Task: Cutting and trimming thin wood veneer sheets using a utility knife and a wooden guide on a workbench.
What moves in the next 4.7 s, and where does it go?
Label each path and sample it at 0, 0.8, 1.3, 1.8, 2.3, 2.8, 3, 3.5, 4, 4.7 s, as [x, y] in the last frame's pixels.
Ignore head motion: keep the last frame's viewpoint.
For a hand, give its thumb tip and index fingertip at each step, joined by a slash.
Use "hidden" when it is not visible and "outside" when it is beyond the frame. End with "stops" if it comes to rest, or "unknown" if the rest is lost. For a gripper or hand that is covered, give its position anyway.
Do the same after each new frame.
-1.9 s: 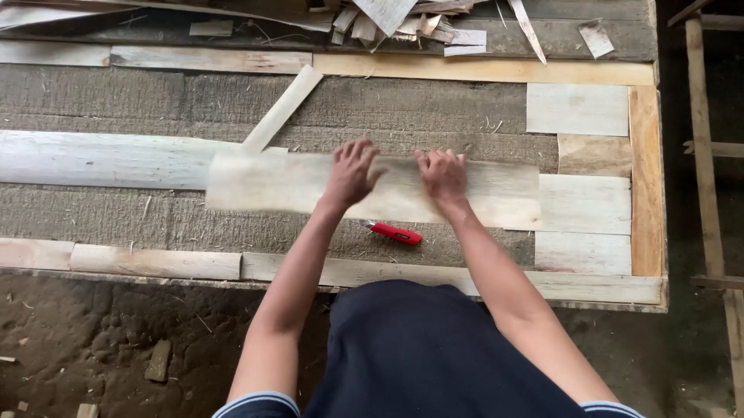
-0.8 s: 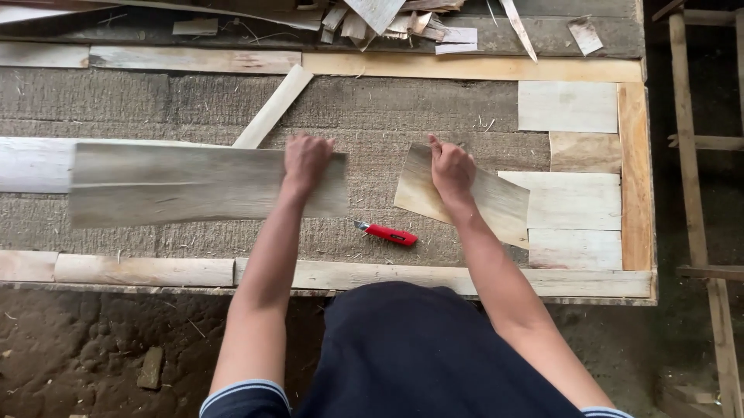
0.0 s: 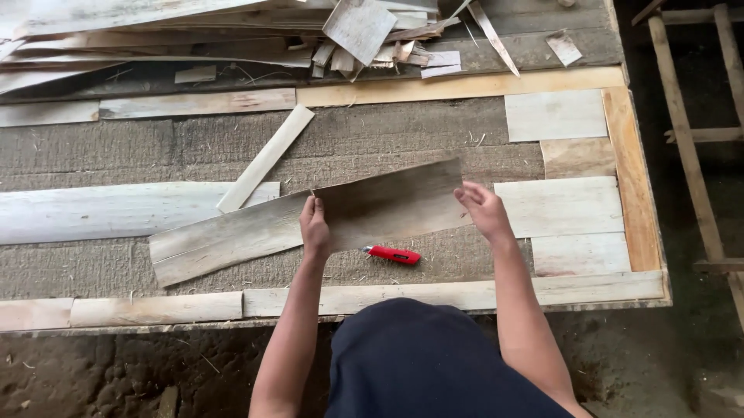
red utility knife: [393, 254] [393, 254] [393, 254] [393, 254] [393, 254] [376, 253] [376, 248] [401, 251] [418, 250] [450, 237]
long grey-brown veneer sheet: [296, 221] [295, 224] [231, 238] [226, 240] [217, 240] [211, 240] [209, 241] [230, 240] stops
short rectangular tan veneer piece: hidden hidden [392, 207] [384, 219] [363, 197] [358, 206] [352, 203] [353, 176] [369, 213] [371, 214]
left hand: [317, 202]/[328, 203] [309, 201]/[314, 195] [320, 222]/[325, 222] [318, 228]/[321, 226] [302, 222]/[308, 218] [295, 227]/[300, 223] [291, 227]/[295, 223] [317, 222]/[314, 229] [345, 247]/[329, 226] [346, 249]/[324, 256]
right hand: [454, 193]/[463, 184] [452, 211]/[454, 213] [468, 209]/[462, 213] [467, 218]/[456, 222] [394, 248]/[399, 236] [385, 266]/[388, 252] [387, 262]/[389, 252] [389, 254]/[399, 251] [410, 262]/[407, 258] [440, 238]/[437, 251]

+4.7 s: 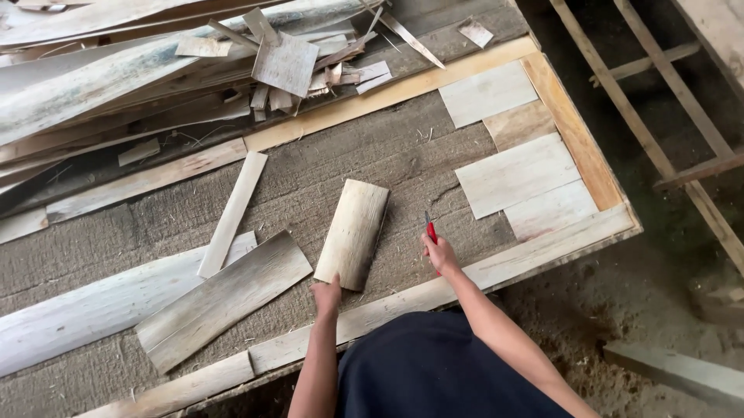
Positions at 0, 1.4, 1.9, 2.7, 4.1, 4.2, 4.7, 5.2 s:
red utility knife: [431, 232] [419, 139] [456, 107] [449, 113] [436, 209] [437, 216] [423, 225] [407, 227]
short rectangular tan veneer piece: [352, 233] [350, 170] [398, 134] [395, 139] [399, 183] [401, 187] [383, 219] [369, 226]
left hand: [338, 274]/[319, 287] [308, 204]/[302, 202] [367, 142]/[346, 139] [371, 153]/[348, 147] [401, 229]/[385, 222] [390, 226]/[378, 221] [388, 249]/[355, 226] [379, 257]/[358, 231]
right hand: [422, 235]/[424, 249] [407, 145]/[406, 145] [441, 118]/[451, 115] [435, 122]/[444, 118] [418, 209]/[424, 213] [419, 212]/[425, 215] [412, 234]/[415, 230] [400, 239]/[403, 235]

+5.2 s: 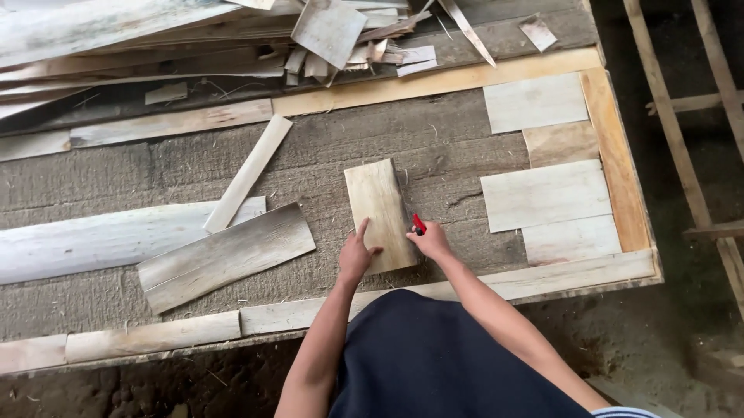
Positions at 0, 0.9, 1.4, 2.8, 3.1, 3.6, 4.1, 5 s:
red utility knife: [418, 225] [419, 229] [421, 232] [417, 218] [408, 199] [383, 171] stops
left hand: [383, 250]/[368, 219] [383, 254]/[365, 218] [381, 254]/[368, 224] [380, 234]/[378, 188] [382, 232]/[379, 188] [372, 220]/[377, 187] [376, 227]/[379, 188] [368, 215]/[378, 185]
right hand: [408, 236]/[413, 232] [409, 241]/[410, 236] [409, 240]/[410, 237] [406, 214]/[414, 217] [399, 195]/[407, 198] [374, 182]/[386, 181] stops

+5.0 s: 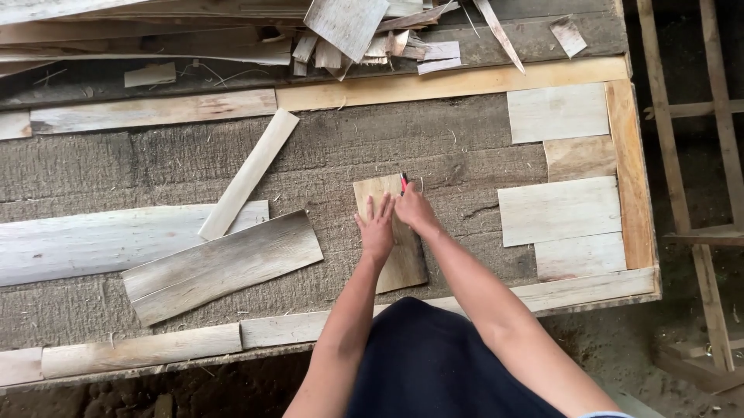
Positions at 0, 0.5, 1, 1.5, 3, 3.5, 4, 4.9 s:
red utility knife: [405, 185] [404, 185] [403, 185] [403, 185] [408, 201] [410, 208] [413, 218] [414, 227]
left hand: [384, 231]/[395, 200] [383, 230]/[395, 200] [395, 246]/[394, 202] [388, 237]/[395, 201] [395, 219]/[397, 202] [398, 223]/[398, 199] [394, 226]/[398, 200] [393, 245]/[398, 214]
right hand: [393, 200]/[403, 196] [393, 201]/[403, 197] [392, 203]/[402, 199] [391, 206]/[406, 194] [405, 213]/[415, 204] [403, 222]/[415, 213] [406, 231]/[416, 225] [408, 240]/[417, 233]

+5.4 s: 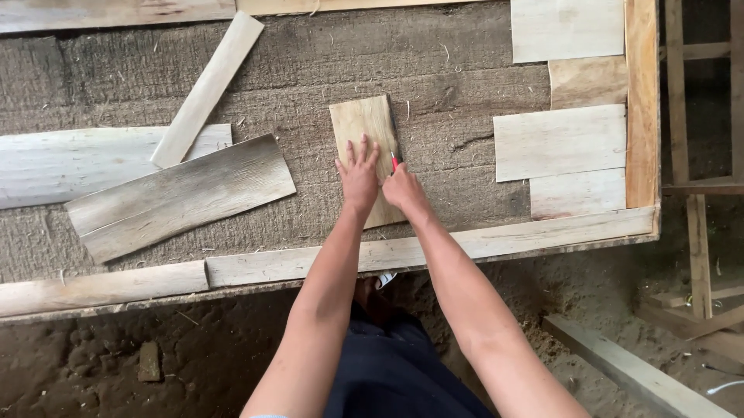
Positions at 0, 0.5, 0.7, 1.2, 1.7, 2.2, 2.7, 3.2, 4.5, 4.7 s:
red utility knife: [395, 165] [396, 169] [397, 176] [400, 187] [400, 196] [404, 210] [408, 223] [412, 245] [362, 189] [383, 182]
thin dark veneer strip: hidden hidden hidden hidden hidden hidden hidden [409, 155] [342, 148] [281, 132]
left hand: [377, 182]/[379, 146] [386, 186]/[382, 161] [379, 189]/[381, 160] [382, 204]/[385, 168] [385, 210]/[385, 173] [389, 211]/[386, 171] [389, 206]/[384, 169] [390, 205]/[384, 168] [341, 176]/[342, 169] [286, 165]/[282, 153]
right hand: [383, 180]/[395, 176] [393, 183]/[402, 177] [392, 190]/[401, 185] [393, 199]/[403, 196] [393, 209]/[404, 203] [397, 224]/[406, 218] [402, 237]/[411, 231] [405, 257]/[411, 252] [339, 203]/[354, 199] [360, 188]/[373, 188]

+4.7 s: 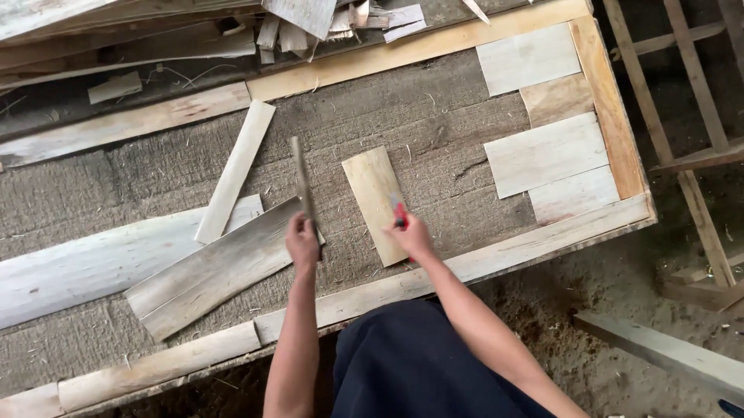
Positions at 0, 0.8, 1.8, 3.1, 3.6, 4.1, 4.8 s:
red utility knife: [401, 221] [421, 211] [451, 172] [446, 170] [439, 175] stops
short rectangular tan veneer piece: [378, 206] [378, 204] [401, 169] [415, 166] [403, 160] [408, 164] [389, 153]
left hand: [313, 222]/[308, 213] [385, 225]/[371, 228] [424, 198]/[397, 186] [456, 209]/[420, 166] [433, 191]/[403, 161] [434, 189]/[408, 166] [433, 188]/[390, 153]
right hand: [381, 230]/[393, 227] [407, 223]/[412, 212] [428, 183]/[439, 184] [425, 188]/[434, 187] [437, 178]/[437, 188] [427, 179]/[441, 188] [433, 168]/[436, 189]

